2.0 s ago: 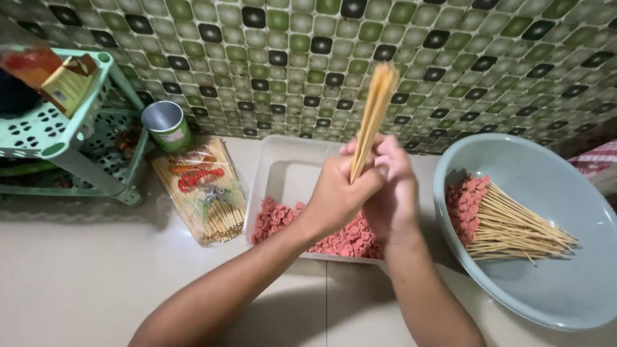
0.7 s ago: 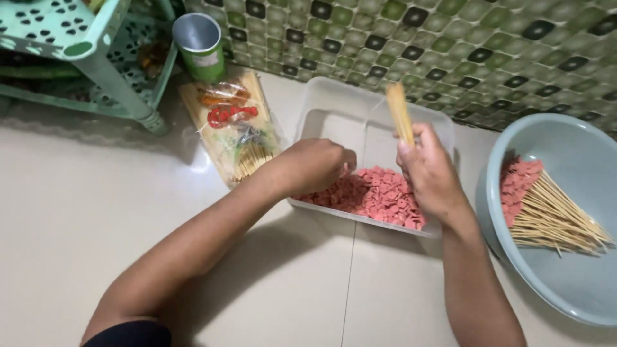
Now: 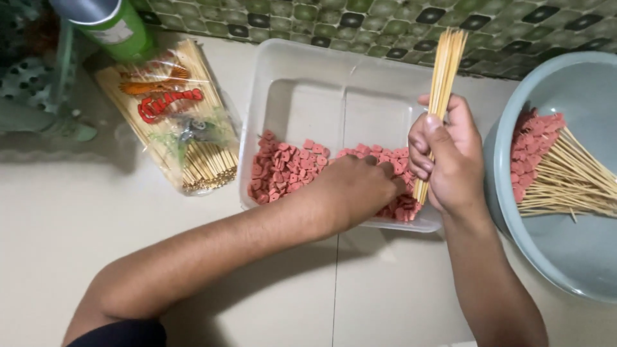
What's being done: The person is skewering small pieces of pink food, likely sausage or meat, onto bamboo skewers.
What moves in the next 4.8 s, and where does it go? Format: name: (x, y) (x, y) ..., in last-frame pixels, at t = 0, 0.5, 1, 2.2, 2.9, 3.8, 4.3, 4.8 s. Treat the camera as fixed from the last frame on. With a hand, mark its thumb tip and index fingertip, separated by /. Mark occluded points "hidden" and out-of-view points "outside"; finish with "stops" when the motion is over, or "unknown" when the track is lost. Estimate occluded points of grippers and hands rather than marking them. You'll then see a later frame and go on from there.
bundle of bamboo skewers: (437, 114) (438, 114) (437, 116) (406, 127) stops
small pink sausage slice: hidden hidden hidden (360, 70) (362, 72) (363, 81) stops
left hand: (374, 186)/(380, 188) (396, 214)/(400, 211) (386, 206)/(393, 197) (355, 79)/(354, 66) (358, 82)/(354, 65) (353, 89)/(352, 78) (353, 77)/(359, 76) (354, 84)/(359, 79)
right hand: (430, 115)/(422, 96) (434, 116)/(423, 95) (429, 118)/(421, 95) (396, 138)/(393, 126) (395, 138)/(396, 128) stops

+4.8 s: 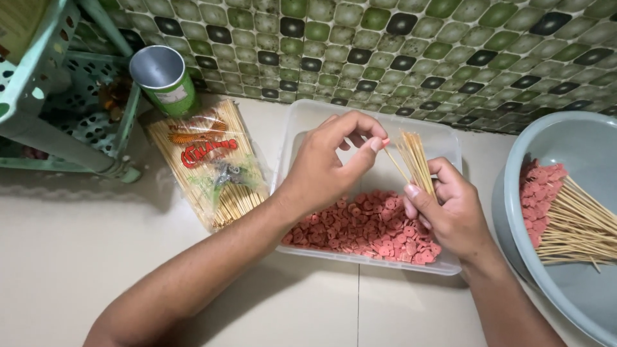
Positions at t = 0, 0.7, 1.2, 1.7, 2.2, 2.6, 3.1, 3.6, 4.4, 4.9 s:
bundle of bamboo skewers: (422, 179) (423, 179) (426, 176) (377, 159) (343, 148) (344, 145) (344, 146) (351, 137) (365, 167) (376, 138)
single bamboo skewer: (407, 180) (407, 181) (403, 184) (359, 165) (348, 165) (340, 166) (332, 166) (341, 204) (343, 203) (345, 146)
small pink sausage slice: (385, 143) (385, 144) (344, 150) (313, 154) (302, 164) (295, 171) (287, 178) hidden hidden (297, 145)
left hand: (376, 142)/(381, 138) (378, 142)/(378, 143) (370, 140)/(373, 143) (386, 256)/(394, 248) (383, 256)/(382, 250) stops
right hand: (411, 187)/(410, 181) (411, 188)/(409, 182) (416, 183)/(408, 186) (377, 172)/(377, 159) (336, 155)/(336, 147) (338, 147)/(339, 141) (336, 150)/(336, 144) (346, 139)/(339, 134) (367, 191)/(362, 187) (363, 154)/(360, 145)

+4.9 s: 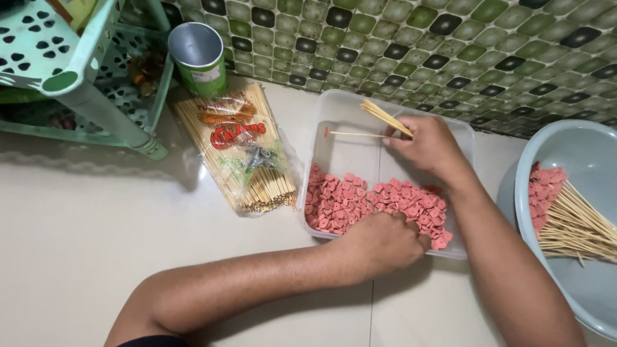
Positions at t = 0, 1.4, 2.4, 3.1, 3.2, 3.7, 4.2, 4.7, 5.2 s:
bundle of bamboo skewers: (404, 130) (410, 182) (424, 179) (426, 175) (426, 175) (422, 175) (425, 173) (455, 159) (448, 166)
small pink sausage slice: hidden hidden hidden hidden hidden hidden hidden (437, 153) (416, 120)
left hand: (411, 245)/(408, 237) (413, 256)/(403, 236) (381, 204)/(395, 202) (372, 203)/(381, 207) (372, 204)/(380, 208) (373, 204)/(382, 205) (376, 205)/(383, 209) (422, 159)/(430, 146) (412, 130)/(412, 112)
right hand: (389, 144)/(386, 136) (409, 196)/(401, 185) (419, 193)/(410, 180) (424, 187)/(412, 173) (424, 187)/(411, 172) (424, 188)/(408, 168) (425, 187)/(409, 166) (449, 167)/(445, 146) (436, 172)/(437, 160)

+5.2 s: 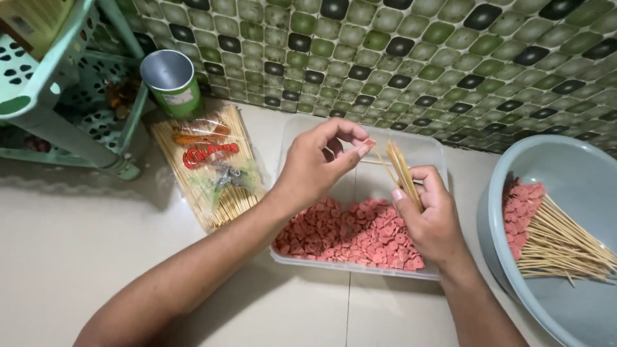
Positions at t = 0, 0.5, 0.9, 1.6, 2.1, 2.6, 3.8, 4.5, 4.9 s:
bundle of bamboo skewers: (409, 187) (407, 187) (408, 186) (406, 185) (370, 169) (333, 163) (334, 155) (337, 160) (340, 156)
single bamboo skewer: (396, 183) (395, 183) (397, 185) (393, 188) (360, 172) hidden (324, 173) (327, 165) (329, 161)
small pink sausage slice: (369, 143) (372, 146) (376, 151) (370, 157) (320, 160) hidden hidden hidden (286, 151)
left hand: (366, 152)/(366, 135) (367, 152)/(366, 142) (369, 159)/(366, 146) (358, 139)/(356, 143) (374, 281)/(369, 258) (369, 284)/(365, 268) (372, 278)/(367, 266) stops
right hand: (397, 193)/(399, 181) (397, 194)/(396, 182) (396, 191)/(397, 180) (398, 188)/(387, 187) (365, 176)/(366, 174) (332, 169)/(326, 163) (329, 158)/(327, 153) (328, 173)/(331, 169) (329, 163)/(334, 160)

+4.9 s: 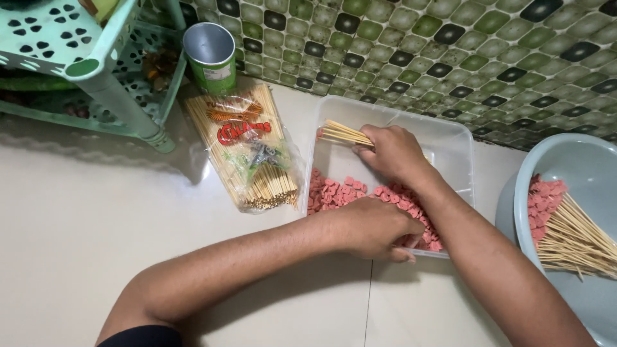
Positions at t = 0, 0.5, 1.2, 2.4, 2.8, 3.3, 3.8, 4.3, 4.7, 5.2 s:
bundle of bamboo skewers: (371, 142) (381, 137) (417, 192) (420, 191) (418, 190) (419, 190) (421, 178) (431, 168) (447, 167) (446, 173)
single bamboo skewer: (360, 147) (369, 145) (420, 151) stops
small pink sausage slice: (319, 134) (321, 135) (335, 137) (335, 137) (335, 137) (335, 137) (335, 137) (335, 137) hidden hidden
small pink sausage slice: hidden hidden hidden hidden hidden hidden hidden hidden (431, 159) (414, 121)
left hand: (407, 257)/(400, 248) (409, 259)/(402, 249) (382, 219)/(383, 218) (369, 207)/(376, 207) (372, 209)/(376, 208) (372, 210)/(373, 218) (374, 213)/(379, 223) (373, 219)/(379, 223) (416, 159)/(434, 151) (411, 128)/(414, 113)
right hand: (360, 149)/(365, 146) (370, 142)/(372, 135) (418, 204)/(411, 195) (422, 201)/(405, 187) (420, 202)/(403, 187) (420, 196)/(411, 193) (427, 191)/(410, 170) (428, 182)/(412, 162) (441, 175)/(430, 155) (436, 179)/(428, 155)

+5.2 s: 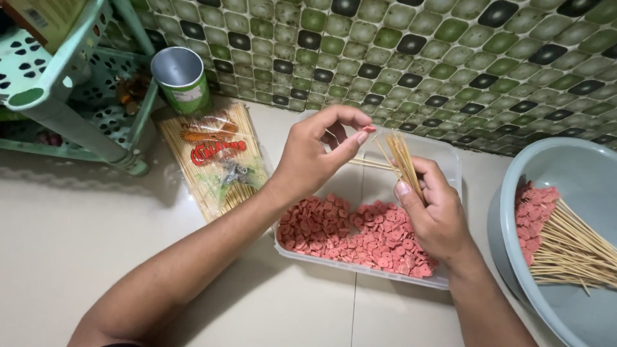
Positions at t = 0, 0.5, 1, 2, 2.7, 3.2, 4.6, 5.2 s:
bundle of bamboo skewers: (411, 179) (410, 181) (410, 180) (420, 173) (413, 181) (416, 181) (399, 179) (353, 157)
single bamboo skewer: (398, 175) (399, 177) (398, 176) (407, 170) (402, 180) (401, 184) (371, 168) (341, 163)
small pink sausage slice: (369, 128) (373, 134) (376, 136) (394, 121) (378, 143) (377, 148) (322, 150) (293, 159)
left hand: (367, 135)/(369, 120) (371, 142)/(371, 127) (371, 142)/(370, 130) (380, 165)/(397, 121) (365, 134)/(379, 126) (369, 141)/(371, 144) (389, 282)/(392, 259) (381, 275)/(377, 267)
right hand: (401, 185)/(393, 162) (401, 186)/(394, 163) (403, 186)/(395, 162) (410, 181)/(406, 156) (404, 185)/(398, 167) (406, 184)/(397, 176) (388, 184)/(384, 180) (355, 171)/(351, 169)

